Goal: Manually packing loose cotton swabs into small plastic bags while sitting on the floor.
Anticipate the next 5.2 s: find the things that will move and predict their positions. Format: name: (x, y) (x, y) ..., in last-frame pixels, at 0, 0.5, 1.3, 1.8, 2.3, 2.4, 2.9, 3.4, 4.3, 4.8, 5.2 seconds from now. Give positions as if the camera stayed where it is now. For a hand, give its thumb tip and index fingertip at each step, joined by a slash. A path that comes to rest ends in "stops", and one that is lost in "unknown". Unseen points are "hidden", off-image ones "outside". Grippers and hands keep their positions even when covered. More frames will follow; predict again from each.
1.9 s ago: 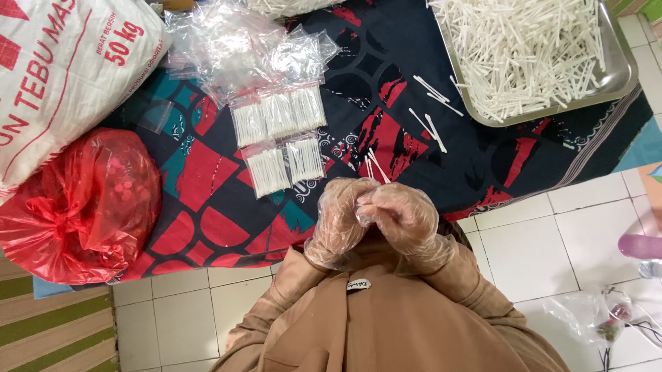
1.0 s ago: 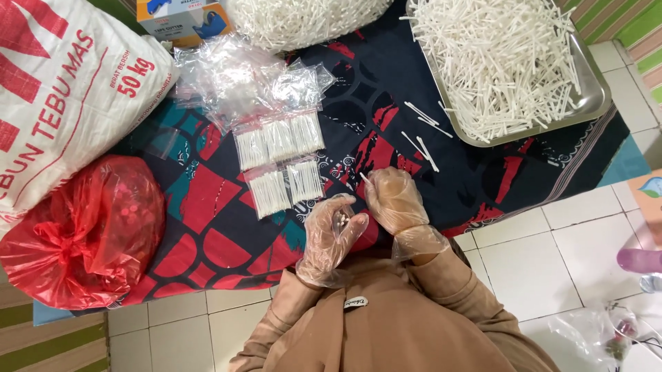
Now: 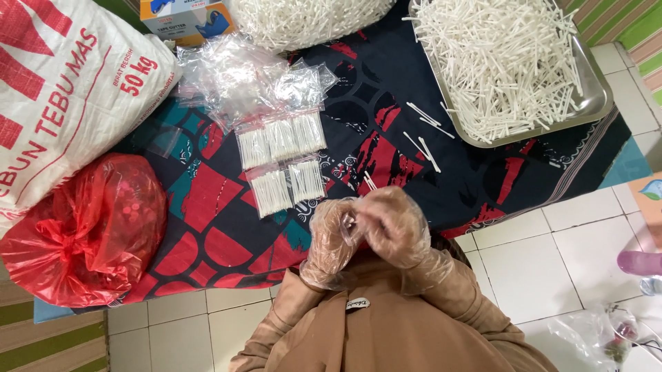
white cotton swab: (367, 184) (367, 184) (367, 184) (369, 181) (370, 179) (376, 178) (395, 188) (370, 209) hidden hidden hidden
right hand: (356, 219)/(354, 207) (369, 185)/(375, 184) (362, 223)/(362, 219) (368, 193)/(363, 180) (373, 187)/(376, 187) (378, 184)/(379, 183) (395, 181)/(405, 162) (383, 206)/(387, 197) (364, 185)/(374, 183) (383, 188)/(387, 183) (359, 216)/(360, 210)

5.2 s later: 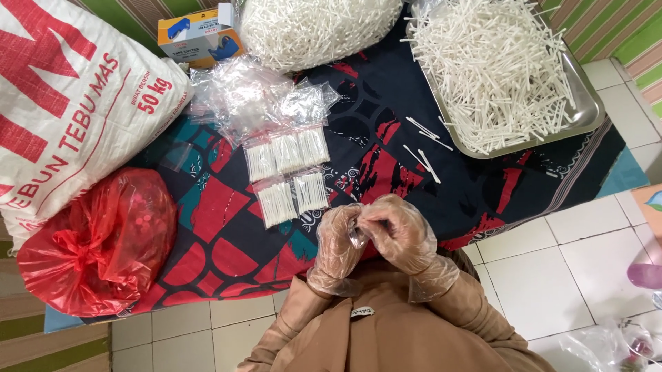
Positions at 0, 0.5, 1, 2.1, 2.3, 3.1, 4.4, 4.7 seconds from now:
small clear zip bag: (356, 232) (353, 231) (353, 230) (363, 211) (362, 208) (355, 228) (366, 207) (365, 208)
white cotton swab: (428, 166) (428, 166) (428, 166) (428, 166) (428, 166) (428, 166) (394, 165) (391, 189)
white cotton swab: (422, 127) (422, 127) (422, 127) (422, 127) (422, 127) (422, 127) (392, 148) (387, 166)
white cotton swab: (416, 157) (416, 157) (416, 157) (416, 157) (416, 157) (416, 157) (391, 153) (384, 174)
left hand: (372, 216)/(363, 205) (372, 224)/(362, 211) (381, 236)/(366, 209) (360, 218)/(361, 218) (363, 218)/(359, 220) (382, 232)/(379, 210) (381, 207)/(376, 179) (385, 207)/(375, 181)
right hand: (360, 221)/(360, 215) (365, 221)/(356, 213) (364, 237)/(358, 231) (369, 217)/(372, 214) (367, 215)/(371, 213) (367, 234)/(365, 226) (408, 172)/(399, 169) (400, 196)/(391, 186)

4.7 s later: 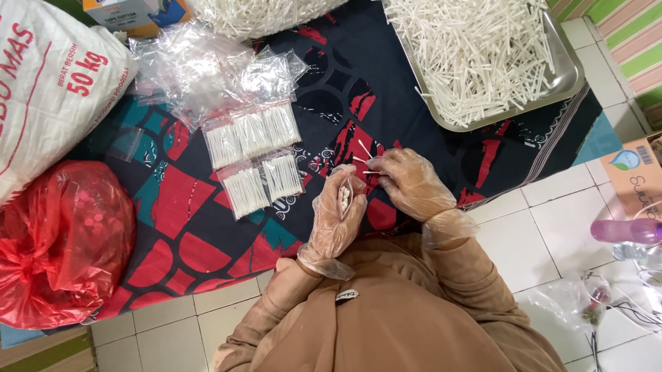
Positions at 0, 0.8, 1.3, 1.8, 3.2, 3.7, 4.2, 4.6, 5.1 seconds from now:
white cotton swab: (371, 173) hidden hidden (373, 164) (400, 174) (382, 175) (378, 182) (376, 187) (372, 193)
white cotton swab: (365, 149) (366, 147) (352, 148) stops
left hand: (366, 195)/(353, 168) (358, 196)/(347, 173) (362, 199)/(348, 177) (361, 199)/(349, 178) (360, 200)/(349, 180) (364, 198)/(353, 178) (358, 196)/(345, 178) (358, 192)/(352, 181) (368, 195)/(360, 185)
right hand: (381, 179)/(371, 170) (372, 174)/(369, 166) (367, 164)/(368, 163) (372, 175)/(372, 162) (416, 163)/(415, 163) (391, 171)/(394, 170) (358, 198)/(360, 193) (366, 203)/(358, 197) (383, 190)/(384, 191)

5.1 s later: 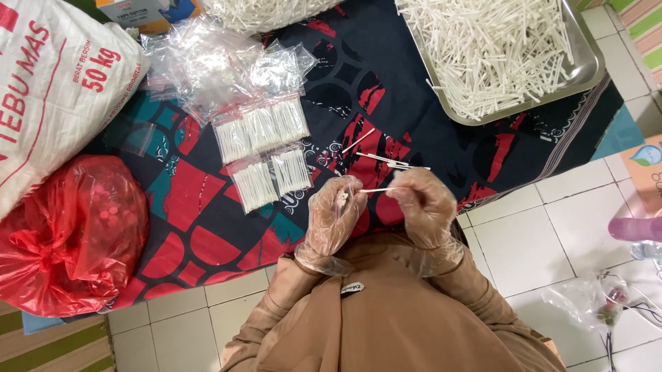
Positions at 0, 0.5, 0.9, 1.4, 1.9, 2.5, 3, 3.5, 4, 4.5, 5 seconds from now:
small clear zip bag: (343, 199) (346, 204) (329, 197) (326, 197) (327, 202) (321, 204) (343, 205) (351, 210) (339, 198) (346, 202) (344, 205)
white cotton swab: (358, 141) (358, 141) (352, 147) (343, 128) (363, 168) (342, 188) (354, 188) (367, 187) (381, 186) hidden hidden
left hand: (373, 191)/(365, 182) (380, 216)/(364, 184) (362, 197)/(343, 182) (354, 193)/(340, 181) (353, 195)/(343, 185) (341, 194)/(339, 188) (366, 204)/(356, 197) (367, 211)/(359, 207) (376, 212)/(354, 183) (369, 196)/(360, 177) (382, 205)/(360, 177)
right hand: (389, 186)/(390, 188) (348, 207)/(349, 199) (358, 147)/(356, 143) (345, 136)/(344, 131) (375, 148)/(377, 137) (362, 185)/(366, 181) (359, 196)/(349, 185) (360, 205)/(360, 202) (397, 174)/(398, 172) (351, 211)/(349, 210) (423, 165)/(422, 155)

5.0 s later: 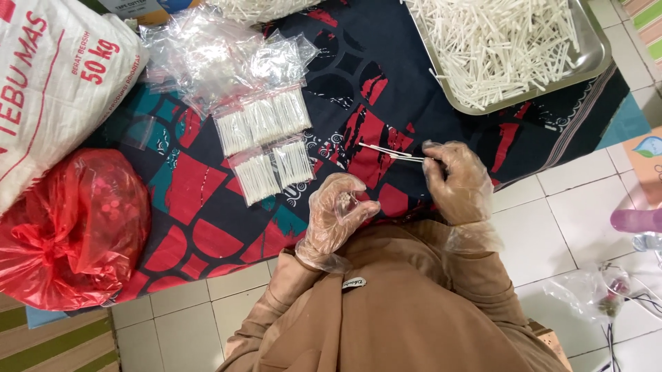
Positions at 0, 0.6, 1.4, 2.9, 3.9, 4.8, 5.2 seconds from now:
small clear zip bag: (346, 203) (354, 203) stops
white cotton swab: (410, 158) (409, 163) (414, 160) (397, 172) (454, 111) (453, 117) (453, 117)
left hand: (385, 203)/(363, 174) (395, 210)/(370, 183) (394, 213)/(372, 181) (391, 209)/(371, 187) (391, 208)/(369, 185) (387, 205)/(368, 185) (388, 212)/(370, 190)
right hand: (426, 161)/(425, 152) (419, 173)/(424, 167) (429, 163)/(425, 162) (410, 187)/(414, 182) (460, 133)/(467, 133) (413, 159)/(421, 162) (402, 154)/(408, 148)

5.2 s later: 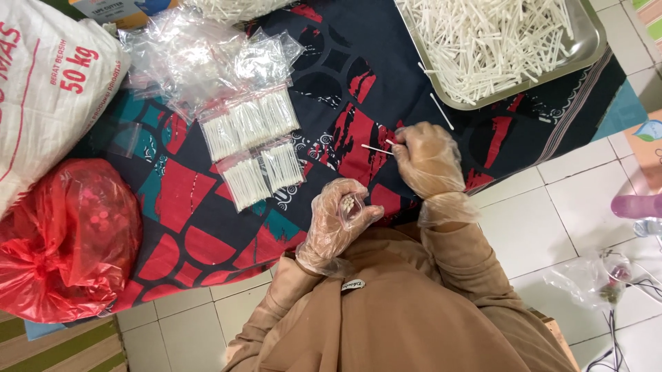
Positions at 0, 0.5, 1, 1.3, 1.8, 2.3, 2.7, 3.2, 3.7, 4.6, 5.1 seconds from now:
small clear zip bag: (351, 207) (349, 205) (344, 208) (345, 205) (346, 203) (345, 213) (339, 212) (366, 190) (371, 191) (365, 184) (364, 183)
white cotton swab: (391, 143) (412, 156) hidden hidden hidden hidden hidden hidden hidden hidden hidden
white cotton swab: (378, 150) (378, 150) (378, 150) (371, 152) (380, 170) hidden hidden hidden hidden hidden hidden
left hand: (381, 212)/(363, 191) (381, 210)/(361, 187) (368, 196)/(361, 180) (380, 209)/(359, 185) (380, 207)/(361, 186) (371, 209)/(359, 185) (362, 215)/(359, 202) (368, 207)/(358, 196) (370, 207)/(370, 204) (364, 203)/(365, 195) (356, 203)/(357, 198)
right hand: (395, 151)/(401, 144) (413, 146)/(427, 125) (349, 206)/(349, 201) (373, 158)/(375, 148) (383, 160)/(394, 137) (343, 214)/(342, 206) (363, 200)/(361, 169) (355, 200)/(354, 191) (376, 208)/(374, 186) (360, 197)/(367, 192) (359, 197)/(365, 189)

